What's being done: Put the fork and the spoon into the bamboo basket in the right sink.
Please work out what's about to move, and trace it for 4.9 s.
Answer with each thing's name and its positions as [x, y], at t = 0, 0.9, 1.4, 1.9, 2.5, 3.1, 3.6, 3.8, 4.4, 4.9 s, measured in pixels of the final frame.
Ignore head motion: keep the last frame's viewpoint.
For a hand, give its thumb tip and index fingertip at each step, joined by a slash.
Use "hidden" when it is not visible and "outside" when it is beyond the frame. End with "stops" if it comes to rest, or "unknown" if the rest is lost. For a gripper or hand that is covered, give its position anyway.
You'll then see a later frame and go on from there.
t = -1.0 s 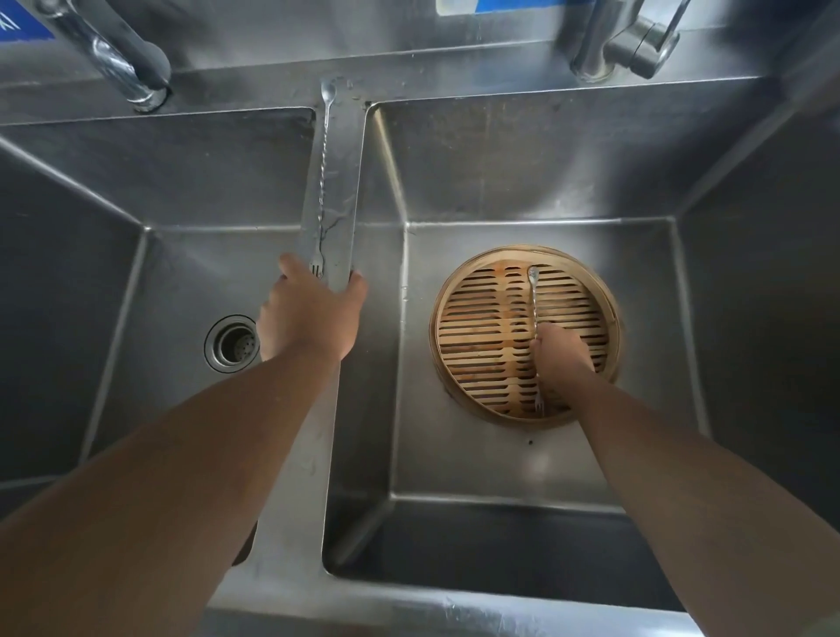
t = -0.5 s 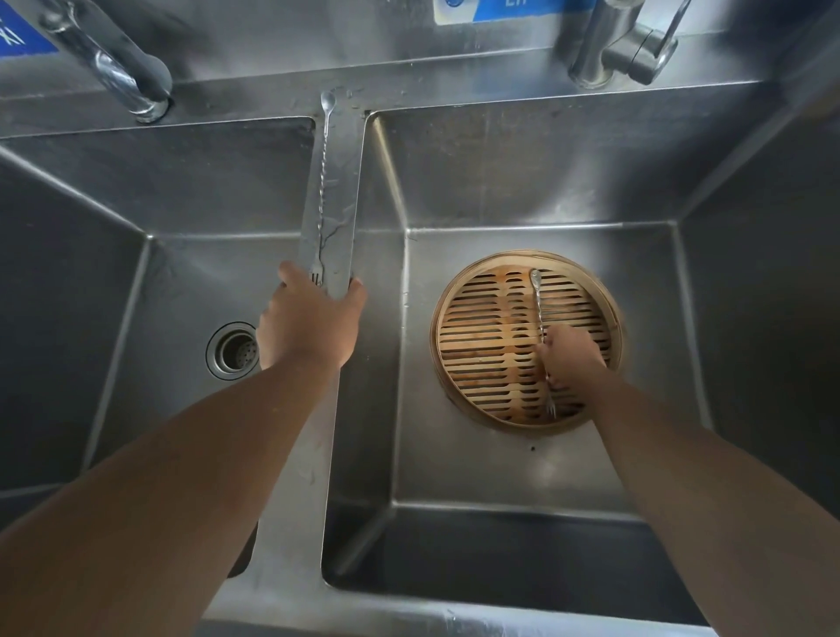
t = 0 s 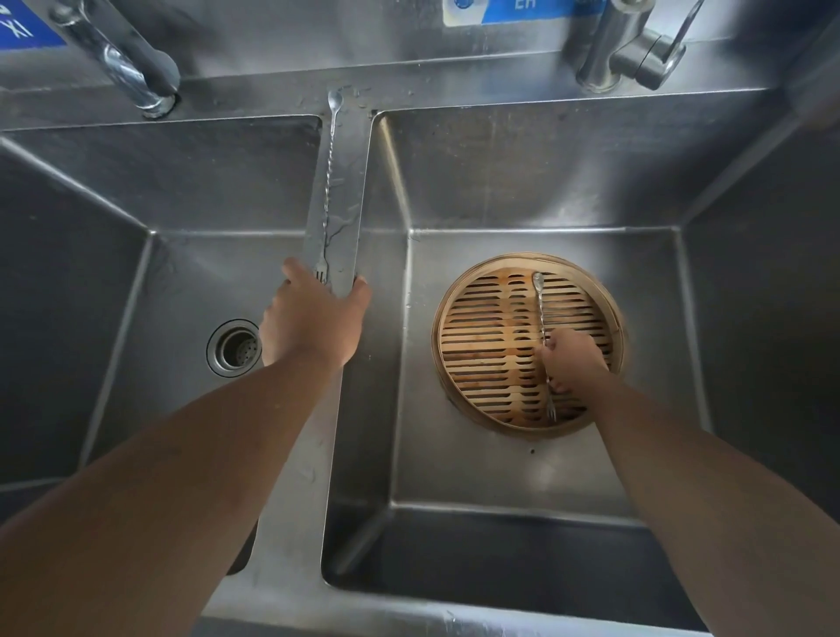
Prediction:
twisted metal bar spoon with fork end: [545, 345] hidden hidden [524, 305] stops
twisted metal bar spoon with fork end: [328, 187] [328, 187] [324, 194] [389, 158] [509, 338] [499, 348] stops
right hand: [542, 346]/[549, 363] [307, 161]/[338, 157] [346, 181]/[345, 167] [408, 142]/[410, 158] [515, 323]/[516, 327] [500, 329]/[506, 325] [500, 334]/[501, 346] stops

